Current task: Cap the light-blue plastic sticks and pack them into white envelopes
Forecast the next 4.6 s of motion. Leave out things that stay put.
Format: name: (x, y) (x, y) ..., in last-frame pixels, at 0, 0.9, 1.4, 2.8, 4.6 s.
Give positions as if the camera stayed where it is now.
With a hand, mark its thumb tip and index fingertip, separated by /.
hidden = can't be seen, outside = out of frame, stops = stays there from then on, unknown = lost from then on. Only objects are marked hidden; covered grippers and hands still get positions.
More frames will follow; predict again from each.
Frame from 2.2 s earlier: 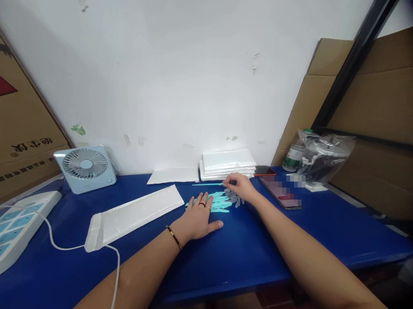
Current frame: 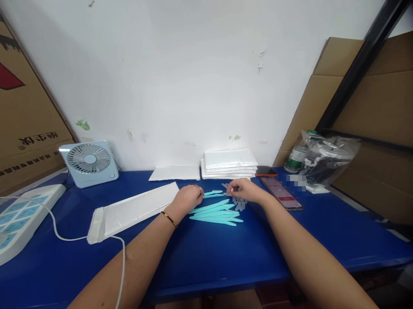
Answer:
left hand: (200, 197)/(201, 201) (201, 191)/(202, 195) (209, 203)/(205, 205) (201, 191)/(201, 196) outside
right hand: (231, 194)/(228, 195) (226, 191)/(223, 190) (236, 199)/(235, 197) (233, 189)/(231, 189) (240, 190)/(240, 189)

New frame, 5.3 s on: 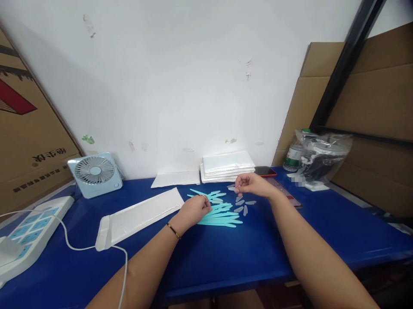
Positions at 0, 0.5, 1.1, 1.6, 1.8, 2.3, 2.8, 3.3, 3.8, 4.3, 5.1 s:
left hand: (211, 208)/(209, 209) (204, 197)/(203, 198) (202, 195)/(202, 197) (205, 197)/(206, 197) (205, 199)/(206, 192) (206, 206)/(203, 211) (206, 200)/(204, 203) (211, 213)/(210, 210) (208, 202)/(205, 204) (209, 201)/(209, 194) (204, 200)/(206, 204)
right hand: (236, 191)/(237, 189) (229, 186)/(229, 187) (223, 193)/(220, 191) (220, 195)/(216, 193) (224, 189)/(221, 187) (235, 197)/(234, 196) (228, 197)/(226, 196) (240, 204)/(239, 202) (231, 202)/(231, 199) (226, 197)/(225, 193) (236, 195)/(236, 195)

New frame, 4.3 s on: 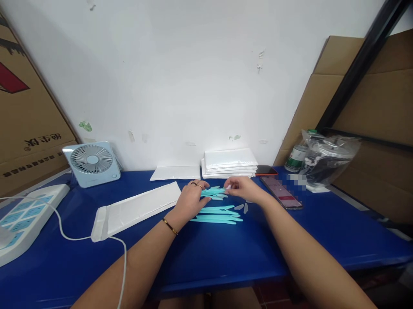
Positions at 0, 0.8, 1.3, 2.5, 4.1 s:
left hand: (210, 198)/(209, 190) (205, 196)/(206, 200) (202, 191)/(202, 194) (208, 202)/(205, 204) unknown
right hand: (227, 194)/(226, 190) (238, 192)/(238, 192) (234, 190)/(236, 188) (239, 207)/(238, 203) (243, 192)/(243, 190)

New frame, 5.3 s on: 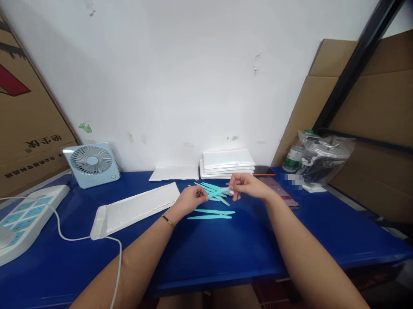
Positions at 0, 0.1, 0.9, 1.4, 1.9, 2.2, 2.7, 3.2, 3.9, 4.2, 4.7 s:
bunch of light-blue plastic sticks: (214, 192) (214, 192) (214, 192) (214, 192) (214, 192) (214, 192) (214, 192) (214, 192) (214, 192) (214, 192) (208, 199)
light-blue plastic stick: (210, 217) (210, 217) (210, 217) (210, 217) (210, 217) (213, 219) (203, 221) (212, 223) (210, 197) (210, 198) hidden
clear plastic cap: (230, 183) (230, 183) (230, 183) (230, 183) (231, 183) (231, 183) (234, 175) (227, 182) (222, 191) (219, 198) hidden
left hand: (210, 198)/(206, 198) (209, 197)/(205, 198) (209, 212)/(208, 210) (202, 192)/(201, 197) (205, 196)/(205, 193) (209, 222)/(208, 218) (203, 196)/(203, 200) (206, 226)/(206, 225) (199, 203)/(200, 206) (201, 201)/(202, 205) (210, 211)/(206, 186)
right hand: (231, 187)/(233, 188) (233, 185)/(236, 186) (240, 189)/(238, 189) (235, 192)/(233, 192) (230, 187)/(227, 187) (233, 186)/(231, 186) (234, 177)/(236, 175) (231, 183)/(233, 181) (226, 193)/(227, 191) (220, 199)/(221, 197) (214, 207)/(209, 193)

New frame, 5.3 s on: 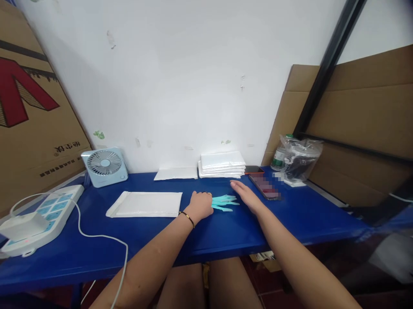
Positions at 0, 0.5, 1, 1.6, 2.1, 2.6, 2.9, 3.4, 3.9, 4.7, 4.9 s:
white padded envelope: (145, 204) (145, 204) (145, 204) (145, 204) (145, 204) (145, 204) (145, 204) (145, 204) (146, 202) (257, 230) (260, 233)
bunch of light-blue plastic sticks: (218, 203) (219, 210) (218, 211) (222, 197) (220, 203) (217, 205) (213, 203) (211, 203) (213, 200) (236, 198) (240, 198)
left hand: (211, 208)/(210, 201) (215, 217)/(211, 204) (209, 213)/(210, 208) (223, 203)/(225, 204) (226, 209)/(223, 207) (211, 196)/(208, 193) (188, 184)/(193, 186) (198, 183)/(197, 181) (179, 209)/(180, 199) (233, 233)/(216, 203) (270, 267)/(258, 234)
right hand: (232, 187)/(229, 182) (224, 195)/(219, 188) (225, 214)/(221, 207) (203, 165)/(209, 176) (208, 192)/(204, 187) (223, 206)/(221, 203) (220, 204)/(218, 202) (212, 203)/(213, 201) (217, 202)/(219, 200) (243, 198)/(243, 196) (245, 200)/(246, 197)

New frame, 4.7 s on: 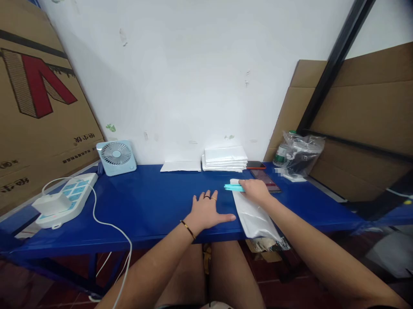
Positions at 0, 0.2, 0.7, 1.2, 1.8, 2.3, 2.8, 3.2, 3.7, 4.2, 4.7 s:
white padded envelope: (254, 216) (257, 219) (223, 203) (220, 200) (208, 199) (207, 199) (206, 200) (201, 202) (205, 190) (208, 192) (210, 194)
bunch of light-blue plastic sticks: (236, 188) (240, 188) (243, 189) (252, 192) (244, 193) (237, 193) (233, 195) (230, 197) (227, 200) (224, 206) (224, 207)
left hand: (232, 218)/(217, 192) (264, 247)/(255, 220) (203, 205)/(209, 206) (219, 214)/(220, 186) (223, 212)/(219, 188) (225, 214)/(220, 188) (225, 215)/(220, 187) (223, 213)/(219, 187) (202, 198)/(218, 193) (220, 210)/(218, 211) (224, 197)/(228, 196)
right hand: (243, 190)/(243, 188) (245, 191)/(246, 189) (248, 193)/(249, 190) (259, 192)/(259, 192) (238, 198)/(228, 189) (247, 177)/(236, 180) (238, 178)/(231, 177) (231, 181)/(223, 177) (232, 195)/(230, 197) (231, 203)/(232, 203) (238, 209)/(239, 211)

